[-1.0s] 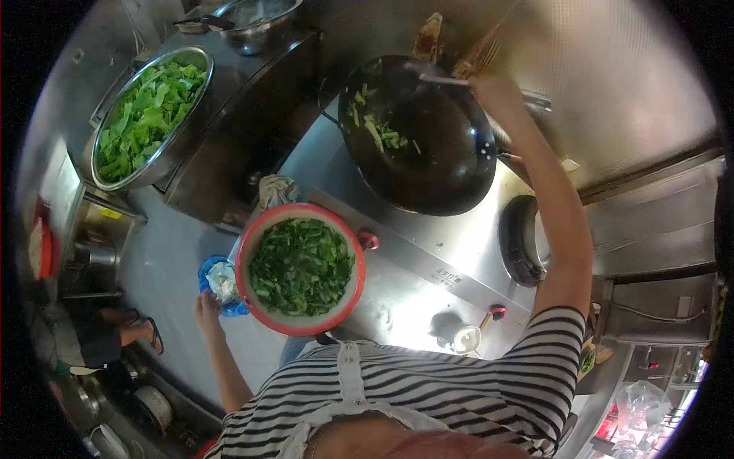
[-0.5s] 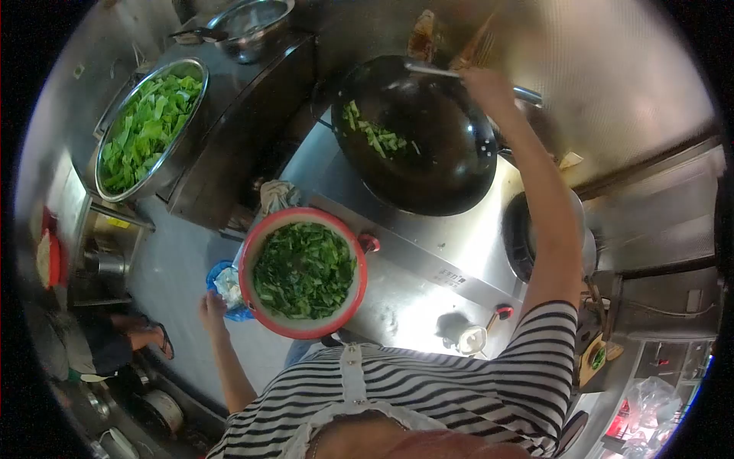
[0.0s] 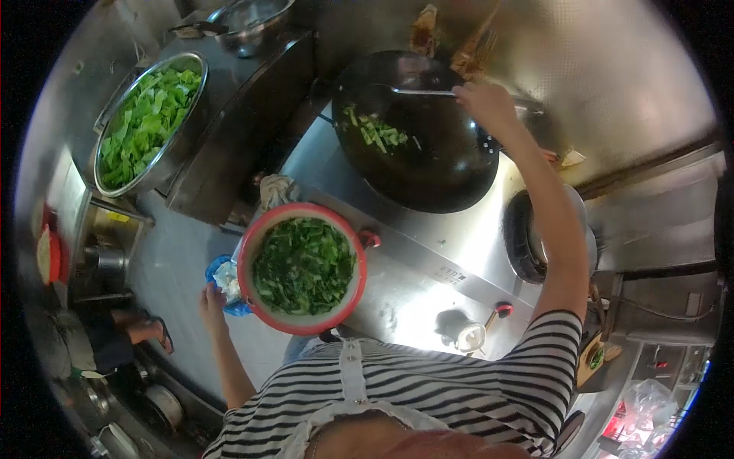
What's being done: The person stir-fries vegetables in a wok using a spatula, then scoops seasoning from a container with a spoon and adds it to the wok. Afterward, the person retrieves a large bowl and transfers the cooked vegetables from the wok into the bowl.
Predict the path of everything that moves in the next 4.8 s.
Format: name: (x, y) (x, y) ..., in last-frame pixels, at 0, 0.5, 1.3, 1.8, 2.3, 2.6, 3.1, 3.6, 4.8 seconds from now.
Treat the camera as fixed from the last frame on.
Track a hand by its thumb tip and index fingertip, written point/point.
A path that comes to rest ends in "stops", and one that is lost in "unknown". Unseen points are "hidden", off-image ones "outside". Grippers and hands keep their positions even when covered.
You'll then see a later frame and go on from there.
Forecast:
long-handled metal spatula: (442, 93) (444, 75) (438, 75) (449, 76) (451, 86) (456, 84) (468, 98) (467, 148) (369, 283)
left hand: (208, 287)/(213, 285) (209, 287)/(214, 285) (211, 280)/(217, 280) (215, 274)/(220, 275) (211, 275)/(217, 274) (212, 276)/(217, 276) (211, 281)/(216, 280) (202, 298)/(208, 295) (203, 337)/(209, 333)
right hand: (466, 97)/(462, 88) (474, 91)/(464, 80) (470, 87)/(453, 75) (465, 86)/(465, 85) (466, 96)/(467, 94) (471, 86)/(472, 84) (482, 99)/(480, 97) (490, 147)/(494, 144) (389, 291)/(382, 277)

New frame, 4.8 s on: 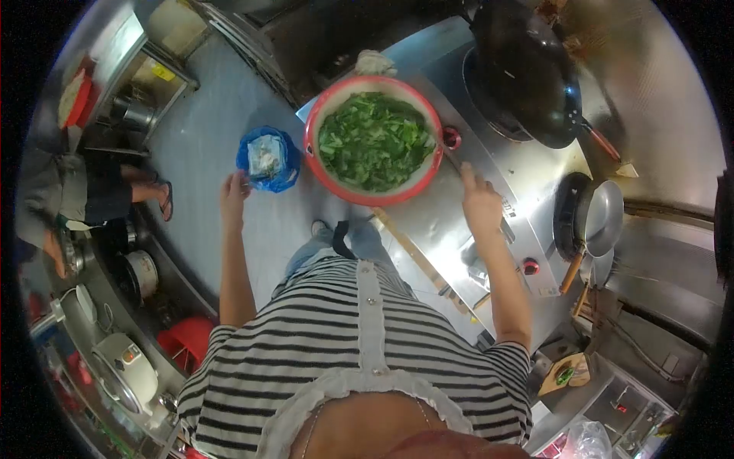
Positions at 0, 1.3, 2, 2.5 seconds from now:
long-handled metal spatula: (455, 165) (536, 73) (455, 171) (434, 226)
left hand: (238, 174)/(244, 173) (261, 191)/(265, 190) (264, 208)/(269, 206) (267, 228)/(273, 226)
right hand: (471, 181)/(471, 164) (552, 80)/(549, 78) (471, 192)/(469, 174) (431, 244)/(440, 233)

